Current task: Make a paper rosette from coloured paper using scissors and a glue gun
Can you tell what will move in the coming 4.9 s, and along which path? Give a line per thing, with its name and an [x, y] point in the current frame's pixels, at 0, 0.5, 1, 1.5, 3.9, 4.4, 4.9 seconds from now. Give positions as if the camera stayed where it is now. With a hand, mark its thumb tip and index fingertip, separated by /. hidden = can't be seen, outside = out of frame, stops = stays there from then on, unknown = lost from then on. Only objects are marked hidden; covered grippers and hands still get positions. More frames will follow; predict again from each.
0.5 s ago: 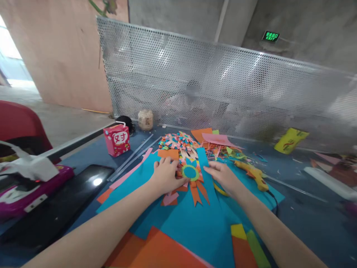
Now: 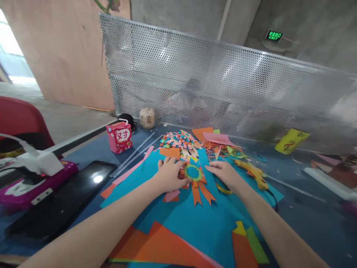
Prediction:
multicoloured paper rosette: [193, 174] [196, 175] [189, 152] [189, 152] [176, 163] stops
long blue paper strip: [210, 179] [213, 174] [215, 190] [218, 197] [212, 205] [215, 205] [212, 200]
scissors with yellow and red handles: [221, 187] [221, 187] [221, 187] [221, 187] [221, 187] [221, 187] [216, 178]
left hand: [191, 180]/[187, 164] [191, 168]/[187, 154] [181, 146]/[174, 136] [182, 146]/[175, 138] unknown
right hand: [204, 167]/[209, 174] [212, 158]/[211, 162] [204, 169]/[202, 165] [203, 168]/[200, 166] [207, 166]/[213, 165] [205, 169]/[211, 167] [203, 169]/[212, 163]

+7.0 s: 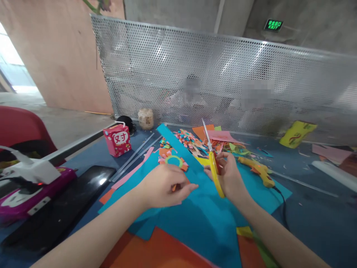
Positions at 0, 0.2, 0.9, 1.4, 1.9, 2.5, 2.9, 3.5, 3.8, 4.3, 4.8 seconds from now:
long blue paper strip: [190, 161] [188, 157] [168, 137] [167, 139] [169, 140] [170, 141] [172, 144] [173, 144] [174, 146] [176, 148] [178, 150]
scissors with yellow and red handles: [213, 161] [216, 159] [207, 174] [204, 177] stops
left hand: [195, 184]/[186, 191] [198, 174]/[194, 181] [164, 139]/[163, 150] [162, 139]/[162, 152] [165, 141]/[164, 154] [164, 141]/[164, 154] [166, 142]/[165, 155] [167, 143]/[166, 156] [169, 145]/[168, 158] [171, 146]/[170, 160] [173, 149]/[172, 162]
right hand: [204, 168]/[219, 159] [202, 165]/[219, 159] [198, 186]/[204, 175] [198, 190]/[202, 179] [197, 190]/[202, 179] [196, 190]/[204, 179] stops

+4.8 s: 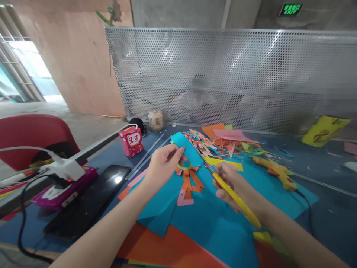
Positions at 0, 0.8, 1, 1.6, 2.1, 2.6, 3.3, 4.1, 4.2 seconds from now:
left hand: [185, 149]/[183, 162] [187, 150]/[186, 164] [189, 152]/[187, 166] [191, 154]/[191, 168] [186, 146]/[182, 156] [186, 148]/[180, 159] [188, 150]/[182, 159] stops

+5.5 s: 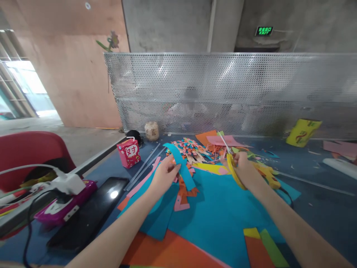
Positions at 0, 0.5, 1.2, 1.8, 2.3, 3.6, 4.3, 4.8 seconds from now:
long blue paper strip: [182, 164] [194, 180] [196, 196] [189, 172] [196, 179] [194, 163] [205, 193] [202, 195]
scissors with yellow and red handles: [230, 159] [214, 169] [216, 170] [220, 166] [215, 178] [218, 182] stops
yellow glue gun: [266, 173] [266, 173] [266, 173] [266, 173] [266, 173] [266, 173] [262, 168] [259, 163]
left hand: [183, 164]/[183, 158] [194, 181]/[190, 159] [199, 196]/[198, 202] [197, 175]/[191, 171] [189, 173]/[192, 173] [171, 154]/[168, 161] [191, 170]/[184, 176] [190, 169]/[183, 176]
right hand: [221, 158]/[229, 158] [204, 172]/[218, 165] [207, 176]/[216, 163] [211, 166]/[222, 160] [218, 169]/[221, 166] [218, 176]/[211, 167] [245, 162]/[262, 164] [253, 156]/[260, 163]

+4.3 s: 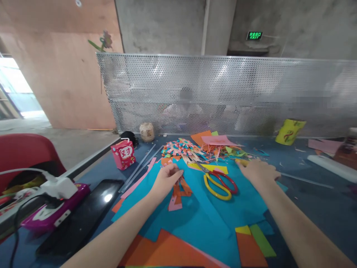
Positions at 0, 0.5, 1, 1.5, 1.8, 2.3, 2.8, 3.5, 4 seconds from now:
long blue paper strip: [200, 192] [197, 194] [195, 200] [195, 205] stops
yellow glue gun: [254, 166] [250, 161] [213, 154] [212, 157] stops
left hand: [186, 170]/[179, 176] [185, 169]/[179, 177] [188, 172]/[184, 180] [187, 171]/[185, 178] stops
right hand: [238, 161]/[253, 163] [245, 155]/[252, 162] [212, 167]/[220, 156] [213, 168]/[219, 158] [212, 168]/[218, 159] [212, 168]/[217, 162] [216, 166]/[220, 160] [217, 166]/[221, 160] [215, 167]/[217, 163]

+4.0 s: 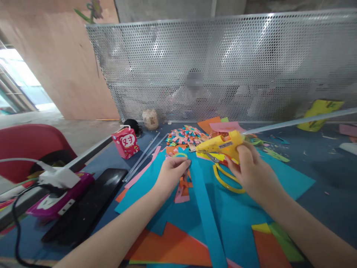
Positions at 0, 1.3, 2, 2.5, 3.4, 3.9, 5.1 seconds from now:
multicoloured paper rosette: [181, 157] [181, 157] [181, 157] [181, 157] [186, 153] [182, 146] [193, 154]
long blue paper strip: [202, 199] [204, 201] [214, 196] [221, 185] [215, 185] [221, 182] [233, 209]
yellow glue gun: [225, 145] [233, 140] [262, 162] stops
left hand: [192, 161]/[192, 167] [192, 158]/[189, 166] [196, 163]/[192, 171] [177, 155]/[167, 152] [181, 151]/[167, 137] [174, 146]/[164, 137] [184, 150]/[173, 138]
right hand: [227, 157]/[230, 152] [233, 154]/[242, 144] [222, 155]/[223, 158] [213, 159]/[218, 162] [211, 164]/[213, 164] [218, 155]/[220, 155] [206, 171]/[206, 173]

